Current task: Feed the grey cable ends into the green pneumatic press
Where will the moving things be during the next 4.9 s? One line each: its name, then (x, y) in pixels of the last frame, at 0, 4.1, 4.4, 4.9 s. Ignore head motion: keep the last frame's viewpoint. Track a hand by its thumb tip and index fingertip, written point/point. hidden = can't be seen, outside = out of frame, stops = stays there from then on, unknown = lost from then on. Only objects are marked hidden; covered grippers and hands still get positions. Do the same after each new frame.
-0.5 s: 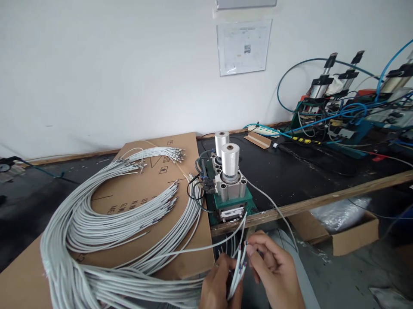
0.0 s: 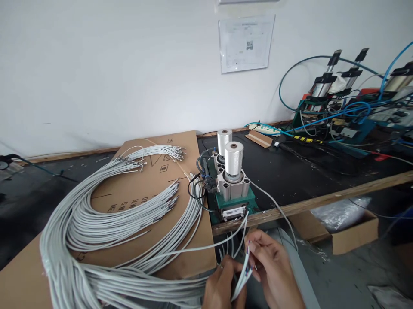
bunch of grey cables: (240, 283) (232, 279) (227, 273) (239, 275)
single grey cable: (247, 257) (241, 260) (241, 253) (239, 234)
left hand: (236, 275)/(246, 277) (238, 272)/(235, 275) (235, 266)/(237, 269) (228, 268)/(237, 248)
right hand: (249, 240)/(248, 252) (256, 272)/(245, 268) (252, 263)/(239, 252) (248, 233)/(236, 224)

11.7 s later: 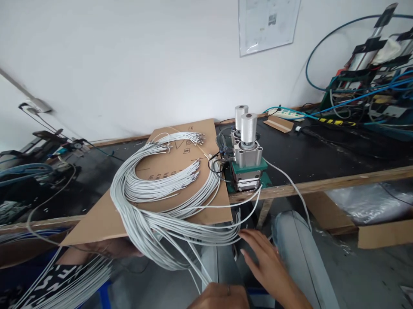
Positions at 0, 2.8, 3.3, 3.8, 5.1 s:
bunch of grey cables: (208, 282) outside (264, 261) (267, 253) (261, 231)
single grey cable: hidden hidden outside outside (259, 217)
left hand: outside (275, 305)/(265, 308) (271, 264)/(268, 256) (264, 256)/(273, 250) (256, 238)/(262, 229)

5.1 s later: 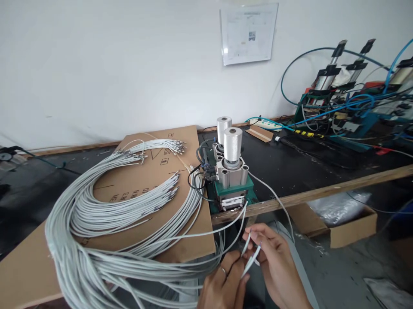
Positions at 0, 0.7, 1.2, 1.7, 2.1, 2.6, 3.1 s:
bunch of grey cables: (249, 264) (230, 256) (225, 248) (229, 252) (222, 250) (226, 255) (218, 249)
single grey cable: (246, 246) (245, 251) (241, 269) (236, 268) (233, 272) (234, 278) (232, 273)
left hand: (243, 276)/(249, 260) (228, 262)/(238, 261) (236, 246)/(239, 256) (232, 249)/(236, 259) (231, 247)/(234, 261) (235, 251)/(235, 262) (231, 252)/(231, 263)
right hand: (250, 230)/(248, 234) (247, 232)/(245, 241) (237, 248)/(237, 263) (236, 256)/(235, 268) (234, 258)/(230, 267) (234, 260)/(230, 270) (234, 258)/(231, 266)

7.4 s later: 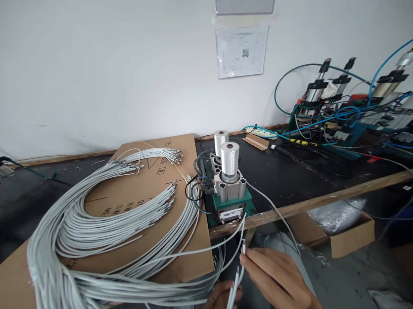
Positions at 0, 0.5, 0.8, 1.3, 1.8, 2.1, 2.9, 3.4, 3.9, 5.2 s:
bunch of grey cables: hidden hidden hidden outside outside (192, 308) outside (211, 286) (251, 288) (234, 268)
single grey cable: (243, 257) (243, 263) (241, 268) outside outside outside outside (242, 306) hidden hidden
right hand: (260, 304)/(243, 261) outside/(240, 265) (262, 302)/(238, 275) outside outside outside outside outside outside (240, 239)/(238, 248)

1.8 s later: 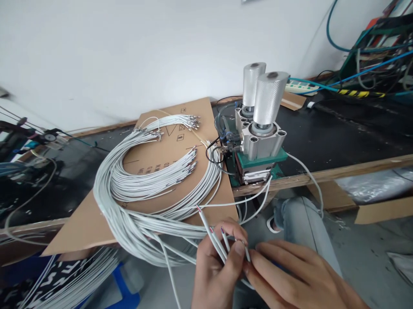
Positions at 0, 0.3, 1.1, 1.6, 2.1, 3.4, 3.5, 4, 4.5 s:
bunch of grey cables: (218, 246) (221, 245) (227, 247) (238, 231) (277, 237) (259, 220) (259, 219) (256, 218) (244, 211)
single grey cable: (248, 257) (247, 254) (252, 258) (267, 248) hidden hidden hidden hidden hidden
single grey cable: hidden hidden hidden hidden hidden hidden hidden (265, 215) (258, 231)
left hand: (241, 240)/(245, 249) (242, 237)/(244, 246) (244, 238)/(246, 255) (249, 237)/(250, 237) (275, 249)/(282, 238) (262, 230)/(267, 234) (261, 230)/(267, 232) (256, 229)/(261, 236) (253, 213)/(251, 213)
right hand: (267, 283)/(244, 271) (269, 282)/(243, 267) (274, 280)/(245, 268) (288, 265)/(263, 252) (270, 296)/(256, 283) (268, 196)/(263, 204) (267, 194)/(263, 204) (267, 196)/(268, 208) (256, 211)/(264, 228)

